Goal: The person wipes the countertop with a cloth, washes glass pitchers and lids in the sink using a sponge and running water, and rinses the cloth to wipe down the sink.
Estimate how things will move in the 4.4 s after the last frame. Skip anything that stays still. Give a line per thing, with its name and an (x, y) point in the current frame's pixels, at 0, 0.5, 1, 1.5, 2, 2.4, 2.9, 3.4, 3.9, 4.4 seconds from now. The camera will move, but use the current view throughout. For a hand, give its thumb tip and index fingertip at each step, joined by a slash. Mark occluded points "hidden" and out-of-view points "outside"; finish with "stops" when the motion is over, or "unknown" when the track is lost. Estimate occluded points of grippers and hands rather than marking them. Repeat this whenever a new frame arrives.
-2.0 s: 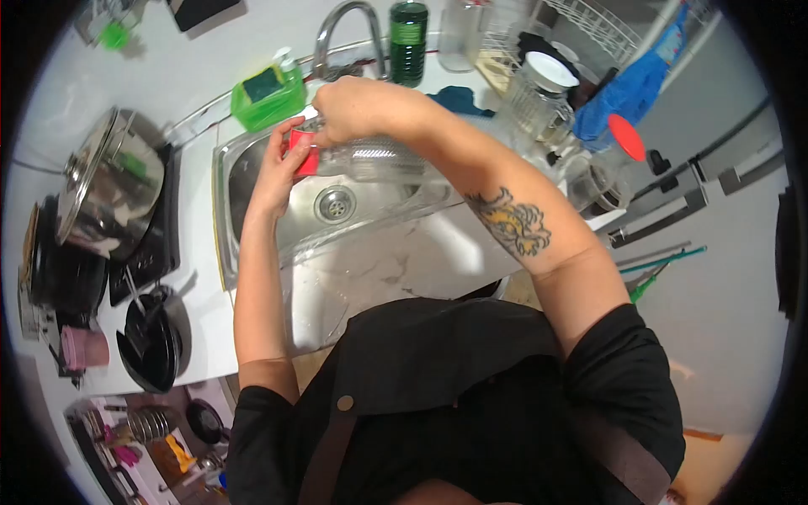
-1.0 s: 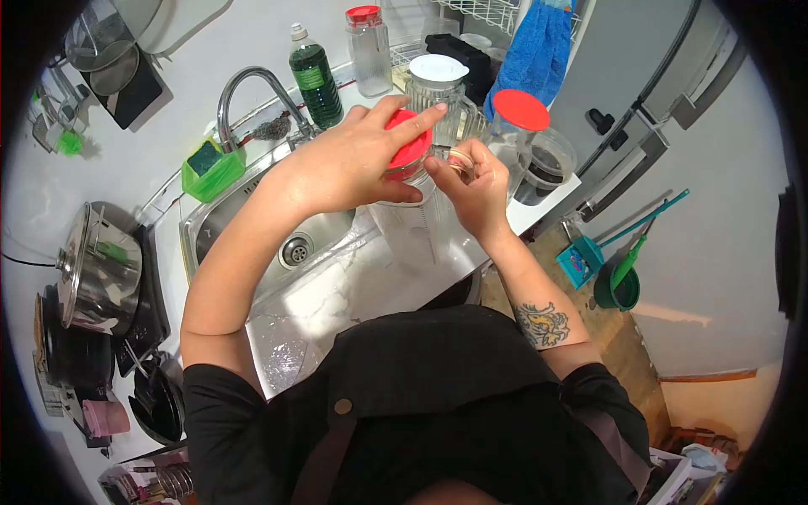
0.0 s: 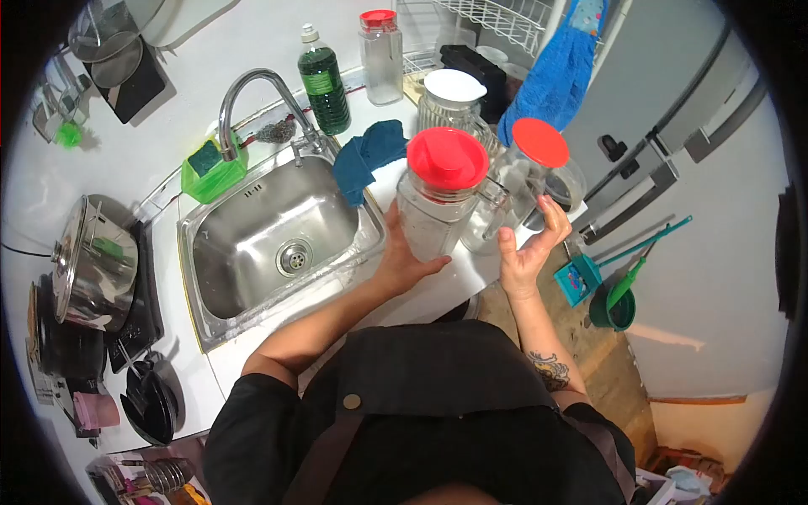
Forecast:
ribbed glass pitcher: (432, 215) (442, 185) stops
red pitcher lid: (447, 158) (456, 135) stops
ribbed glass pitcher: (383, 63) (383, 63) (383, 63) (384, 81) (306, 196) (245, 273) (261, 262) (281, 250) (285, 241) (279, 240)
red pitcher lid: (377, 19) (377, 19) (377, 19) (373, 27) (332, 137) (258, 241) (276, 218) (289, 256) stops
small chrome tap lever: (297, 153) (297, 153) (297, 153) (297, 153) (297, 153) (297, 153) (297, 153) (297, 153) (289, 157) (271, 162)
left hand: (447, 263)/(392, 197) (436, 238)/(400, 163) (409, 38)/(386, 42) (379, 44)/(378, 57) (303, 185)/(268, 199) (237, 259)/(218, 264) (249, 243)/(232, 249) (267, 237)/(252, 249) (267, 234)/(258, 244) (257, 223)/(250, 237)
right hand: (493, 230)/(539, 200) (503, 210)/(547, 190) (527, 228)/(568, 205) (528, 282)/(538, 268) (319, 249)/(291, 217) (253, 268)/(232, 236) (271, 232)/(261, 209) (315, 222)/(312, 204) (287, 178)/(292, 174) (244, 216)/(264, 221)

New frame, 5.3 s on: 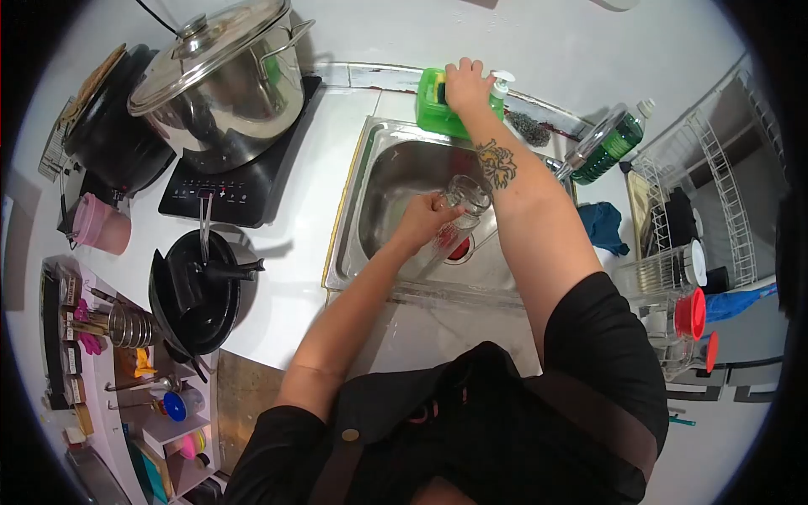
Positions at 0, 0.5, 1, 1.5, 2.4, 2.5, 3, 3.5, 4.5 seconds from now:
ribbed glass pitcher: (452, 221) (464, 248) (503, 245) (504, 240) (489, 232) (486, 232) (485, 232) (493, 247) (495, 241)
yellow and green sponge: (443, 91) (461, 192) (520, 202) (495, 202) (492, 161) (480, 130) (459, 89) stops
left hand: (463, 211)/(440, 217) (428, 167)/(441, 195) (497, 192)/(489, 219) (533, 250)/(514, 245) (489, 207)/(480, 221) (490, 208)/(481, 223) (485, 210)/(477, 224) (495, 225)/(484, 238) (488, 196)/(479, 216)
right hand: (454, 80)/(455, 73) (474, 179)/(481, 156) (539, 178)/(515, 182) (491, 207)/(478, 194) (483, 143)/(480, 152) (487, 104)/(481, 112) (506, 128)/(496, 136) (515, 196)/(508, 198) (512, 195)/(513, 194)

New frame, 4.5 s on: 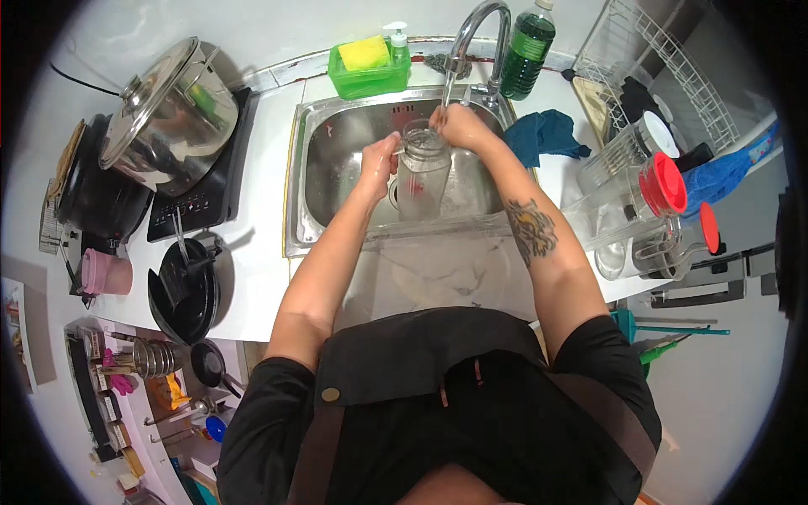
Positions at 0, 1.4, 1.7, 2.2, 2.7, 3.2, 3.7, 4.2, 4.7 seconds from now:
ribbed glass pitcher: (422, 170) (382, 150) (429, 165) (401, 143) (356, 151) stops
red pitcher lid: (415, 187) (415, 187) (415, 187) (415, 187) (408, 193) (420, 174) (427, 167) (432, 174) (426, 177)
yellow and green sponge: (364, 53) (364, 53) (364, 53) (364, 53) (364, 53) (364, 53) (364, 53) (348, 58) (337, 37)
left hand: (400, 132)/(398, 153) (471, 156)/(459, 137) (438, 106)/(427, 121) (366, 99)/(358, 117) (354, 138)/(341, 153) (371, 165)/(359, 141) (442, 165)/(425, 154) (441, 191)/(429, 168) (438, 188)/(422, 168)
right hand: (431, 125)/(436, 125) (474, 137)/(448, 141) (465, 132)/(441, 146) (419, 162)/(413, 181) (412, 198)/(405, 177) (413, 173)/(425, 168) (385, 116)/(396, 115) (353, 50)/(351, 40) (340, 38)/(339, 28)

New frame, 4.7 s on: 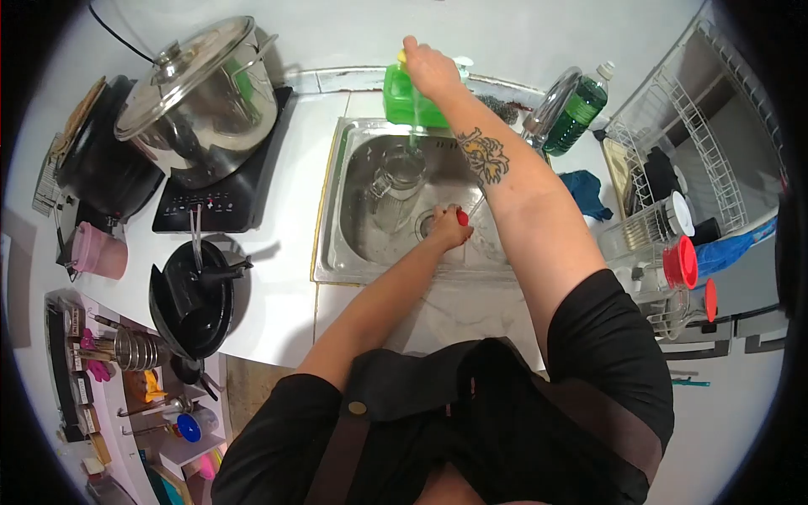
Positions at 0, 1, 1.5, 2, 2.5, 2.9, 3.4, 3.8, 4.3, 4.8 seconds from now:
red pitcher lid: (461, 218) (448, 223) (449, 224) (453, 218) (448, 214) (452, 218) (472, 232) stops
yellow and green sponge: (405, 58) (457, 216) (458, 225) (471, 207) (456, 199) (463, 216) (481, 210) (440, 160) (406, 82) (408, 90)
left hand: (471, 231)/(457, 208) (434, 195)/(451, 205) (440, 200)/(452, 211) (440, 180)/(458, 198) (443, 184)/(449, 198) (448, 191)/(453, 204) (470, 243)/(472, 217) (475, 233)/(464, 220) (476, 236)/(462, 223) (473, 226)/(460, 222)
right hand: (411, 61)/(411, 50) (455, 210)/(459, 201) (453, 244)/(452, 225) (462, 203)/(467, 193) (451, 197)/(460, 183) (456, 206)/(463, 198) (476, 205)/(482, 186) (453, 171)/(453, 166) (418, 85)/(417, 76) (425, 101)/(415, 90)

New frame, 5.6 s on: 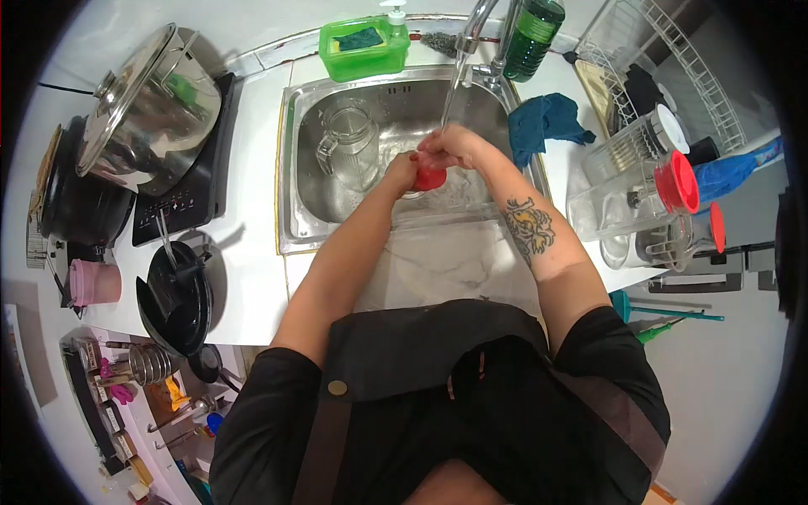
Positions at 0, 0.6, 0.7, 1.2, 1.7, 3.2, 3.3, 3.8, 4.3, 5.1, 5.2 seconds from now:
ribbed glass pitcher: (350, 145) (350, 145) (350, 145) (381, 139) (435, 141) (401, 146) (380, 144) (400, 146) (435, 151) stops
red pitcher lid: (429, 175) (432, 160) (433, 157) (438, 166) (456, 194) (446, 144) (435, 145) (453, 140) (466, 120) stops
left hand: (419, 161)/(426, 159) (446, 161)/(423, 132) (445, 158)/(426, 123) (388, 144)/(388, 138) (458, 128)/(446, 123) (411, 145)/(404, 132) (385, 138)/(381, 128) (401, 156)/(398, 144) (454, 164)/(417, 106) (415, 124)/(393, 123) (431, 126)/(421, 110)
right hand: (424, 146)/(421, 150) (426, 131)/(409, 140) (426, 132)/(410, 138) (424, 147)/(424, 145) (433, 179)/(430, 170) (457, 121)/(442, 128) (434, 136)/(441, 134) (444, 135)/(453, 132) (476, 108)/(466, 110) (472, 111)/(467, 117) (475, 110)/(467, 117)

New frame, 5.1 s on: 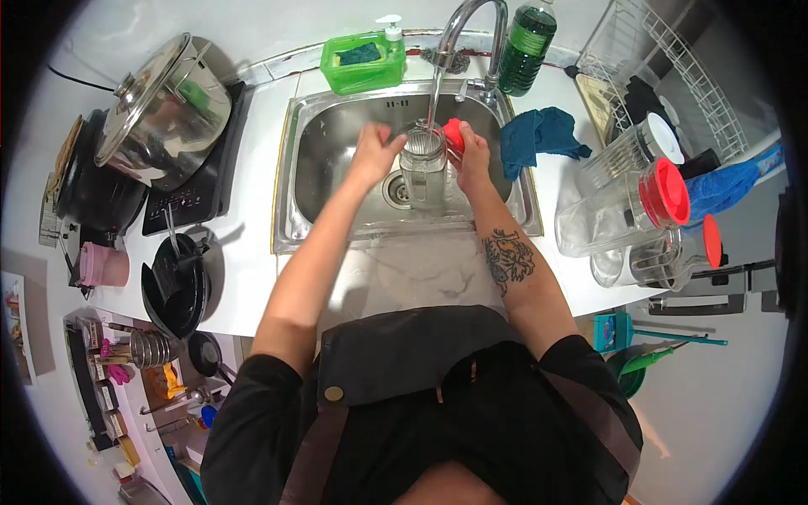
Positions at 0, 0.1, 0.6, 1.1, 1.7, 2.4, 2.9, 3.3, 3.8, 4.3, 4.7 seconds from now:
ribbed glass pitcher: (424, 164) (423, 165) (441, 167) (429, 173) (433, 164) (408, 154) (413, 166) (348, 154) (324, 136) (404, 164) (418, 163)
red pitcher lid: (454, 135) (453, 135) (470, 138) (452, 139) (460, 137) (454, 140) (459, 154) (440, 169) (440, 189) (452, 190) (459, 193)
left hand: (403, 137)/(383, 135) (419, 138)/(411, 123) (453, 147)/(455, 134) (439, 143)/(440, 131) (436, 166)/(427, 177) (409, 132)/(392, 147) (445, 123)/(417, 139) (422, 185)/(414, 164) (407, 157)/(407, 143) (412, 141)/(387, 160) (428, 138)/(408, 153)
right hand: (462, 124)/(459, 131) (465, 123)/(459, 130) (486, 124)/(472, 127) (458, 127)/(454, 136) (460, 127)/(453, 139) (464, 125)/(460, 136) (458, 130)/(457, 140) (430, 166)/(448, 148) (432, 199)/(437, 176) (441, 185)/(452, 171) (445, 185)/(460, 171)

